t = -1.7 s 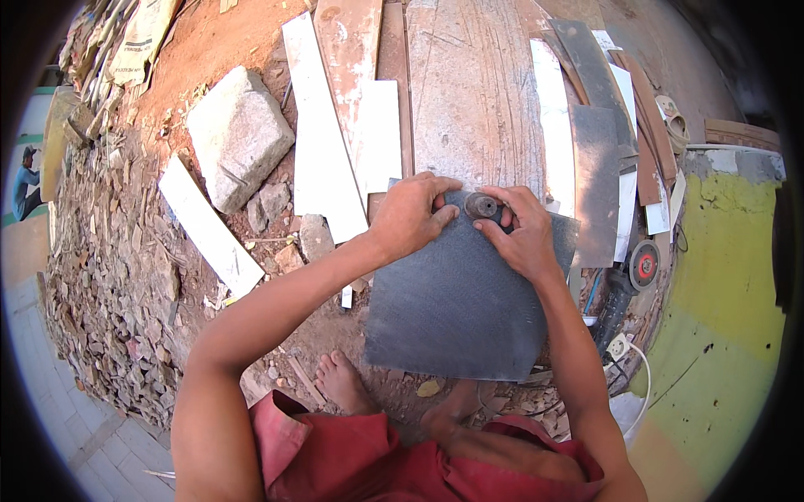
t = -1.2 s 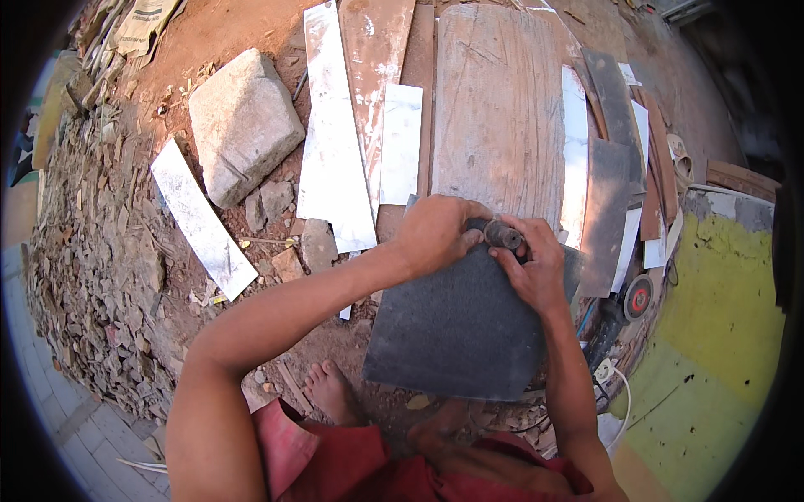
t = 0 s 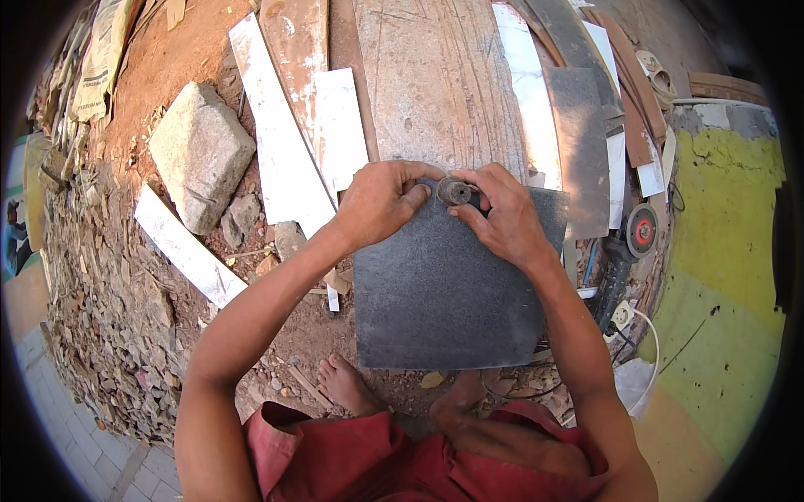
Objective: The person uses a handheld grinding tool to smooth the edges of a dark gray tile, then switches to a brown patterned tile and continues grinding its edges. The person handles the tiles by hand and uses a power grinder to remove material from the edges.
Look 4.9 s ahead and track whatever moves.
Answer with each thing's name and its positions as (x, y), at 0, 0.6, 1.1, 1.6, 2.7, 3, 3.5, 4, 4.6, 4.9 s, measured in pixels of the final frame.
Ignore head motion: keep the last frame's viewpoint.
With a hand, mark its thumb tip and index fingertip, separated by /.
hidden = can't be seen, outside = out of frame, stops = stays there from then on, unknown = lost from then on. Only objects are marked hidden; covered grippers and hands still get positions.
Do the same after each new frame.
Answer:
cylindrical metal hole saw bit: (455, 192) (452, 190) (452, 190) (444, 188) (433, 201) (433, 204) (436, 199) (433, 202) (445, 203) (447, 205)
thin metal scribing nail: hidden (501, 185) (511, 203) (485, 201) hidden hidden hidden (476, 192) (482, 207) (484, 213)
left hand: (422, 194)/(434, 178) (420, 196)/(427, 169) (417, 202)/(424, 165) (443, 214)/(444, 165) (432, 220)/(432, 181) (433, 222)/(433, 183) (437, 221)/(436, 182) (439, 222)/(435, 182) (432, 230)/(427, 176) (436, 230)/(431, 179)
right hand: (456, 214)/(457, 177) (482, 200)/(476, 159) (502, 200)/(494, 185) (475, 195)/(481, 195) (457, 201)/(464, 198) (457, 199)/(466, 201) (466, 194)/(476, 200) (470, 188)/(473, 180) (485, 203)/(487, 177) (467, 217)/(469, 187)

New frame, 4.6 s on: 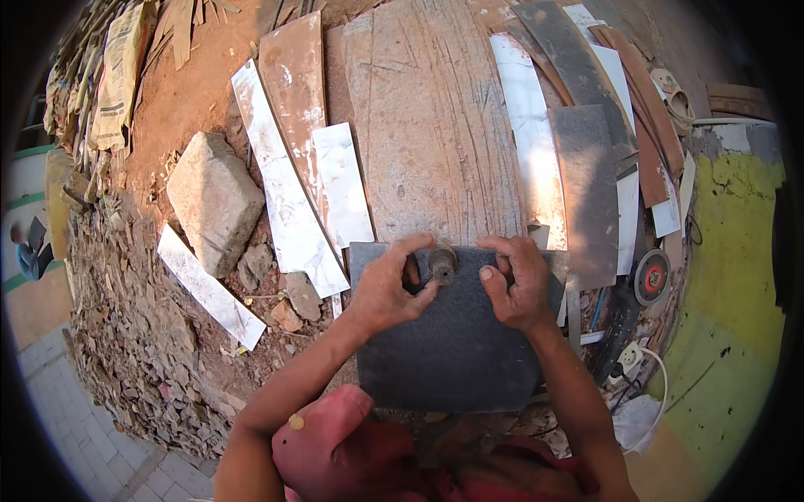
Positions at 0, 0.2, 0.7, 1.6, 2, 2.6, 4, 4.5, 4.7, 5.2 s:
cylindrical metal hole saw bit: (442, 264) (443, 267) (442, 271) (443, 268) (435, 258) (446, 243) (451, 239) (448, 240) (447, 239) (440, 239)
thin metal scribing nail: (478, 269) (480, 275) (471, 277) (500, 255) (495, 229) (500, 234) (491, 246) stops
left hand: (431, 286)/(425, 237) (435, 288)/(429, 239) (433, 286)/(432, 240) (433, 290)/(424, 232) (428, 282)/(422, 226) (394, 232)/(433, 197) (429, 228)/(429, 218) (429, 230)/(429, 220) (427, 231)/(427, 222) (429, 259)/(437, 212)
right hand: (481, 266)/(483, 240) (464, 277)/(465, 250) (453, 283)/(459, 251) (486, 272)/(489, 243) (494, 240)/(490, 224) (501, 247)/(499, 226) (456, 254)/(469, 225) (454, 253)/(466, 226) (454, 254)/(465, 227) (480, 251)/(485, 235)

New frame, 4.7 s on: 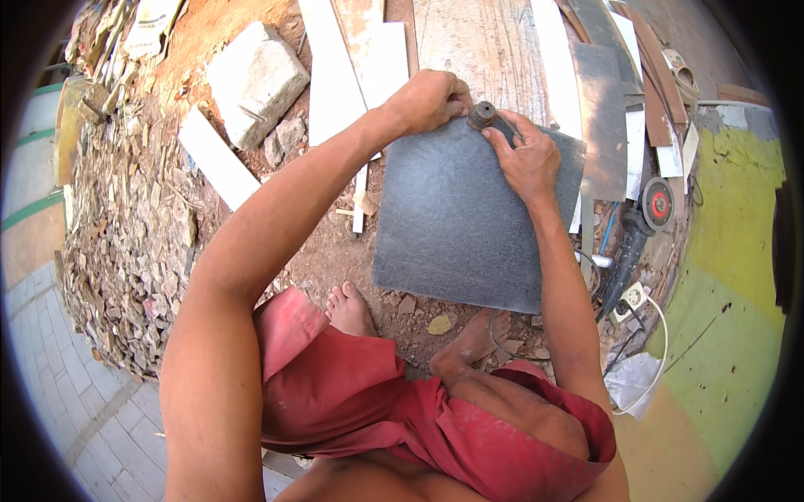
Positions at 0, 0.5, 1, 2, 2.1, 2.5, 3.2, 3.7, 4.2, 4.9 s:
cylindrical metal hole saw bit: (481, 115) (475, 115) (463, 115) (465, 116) stops
thin metal scribing nail: (515, 131) (517, 123) (492, 121) (488, 127) (493, 128) (494, 135) (489, 123) (487, 123) (482, 134) (502, 122)
left hand: (464, 109)/(463, 105) (463, 130)/(474, 93) (469, 133)/(469, 108) (469, 132)/(471, 107) (470, 133)/(472, 108) (468, 133)/(472, 107) (467, 132)/(469, 106) stops
right hand: (485, 131)/(497, 111) (510, 129)/(515, 118) (493, 124)/(498, 130) (492, 130)/(496, 134) (494, 129)/(498, 135) (493, 136)/(497, 138) (488, 125)/(493, 129) (489, 129)/(494, 134) (481, 141)/(487, 140) (498, 129)/(501, 129)

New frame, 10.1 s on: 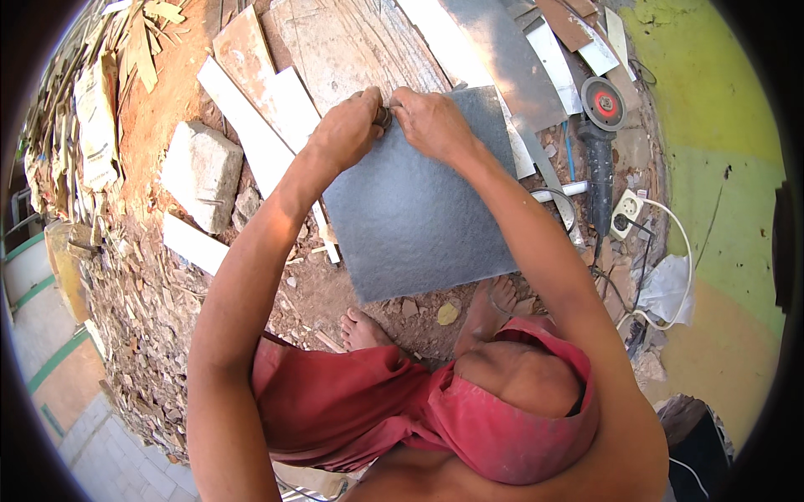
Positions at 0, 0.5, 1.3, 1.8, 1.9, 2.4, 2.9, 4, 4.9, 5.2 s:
thin metal scribing nail: (393, 107) (399, 108) (406, 122) (399, 127) (394, 129) (387, 127) (397, 129) (392, 131) stops
left hand: (377, 128)/(373, 110) (376, 127)/(374, 109) (377, 127)/(373, 108) (382, 103)/(376, 73) (381, 103)/(358, 95) (383, 112)/(373, 105) (390, 116)/(378, 106) (396, 125)/(385, 114) (382, 119)/(370, 111) (379, 116)/(367, 111)
right hand: (397, 112)/(404, 112) (401, 113)/(407, 112) (408, 125)/(411, 122) (410, 132)/(415, 129) (400, 135)/(406, 131) (385, 134)/(392, 131) (394, 136)/(401, 134) stops

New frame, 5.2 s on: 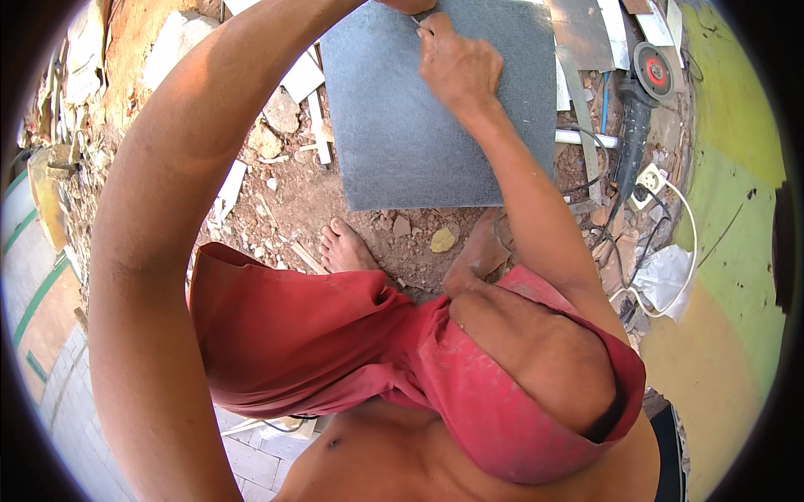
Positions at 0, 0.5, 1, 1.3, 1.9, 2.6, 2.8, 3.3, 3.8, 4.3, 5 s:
cylindrical metal hole saw bit: hidden (431, 14) (421, 15) hidden hidden hidden hidden hidden outside stops
thin metal scribing nail: (418, 23) (428, 24) (420, 23) (410, 20) (448, 12) (441, 13) (477, 15) outside outside outside outside
left hand: (409, 8)/(395, 3) (414, 9)/(400, 5) (419, 13)/(405, 6) (413, 13)/(400, 7) (402, 11)/(388, 6) (407, 5)/(386, 4) (425, 7)/(406, 6) outside outside (385, 33)/(384, 26) (386, 32)/(385, 25)
right hand: (421, 37)/(430, 35) (425, 33)/(434, 33) (415, 32)/(424, 33) (412, 32)/(422, 31) (454, 19)/(457, 17) (437, 19)/(440, 18) (471, 12)/(468, 12) outside outside (426, 17)/outside (423, 20)/outside

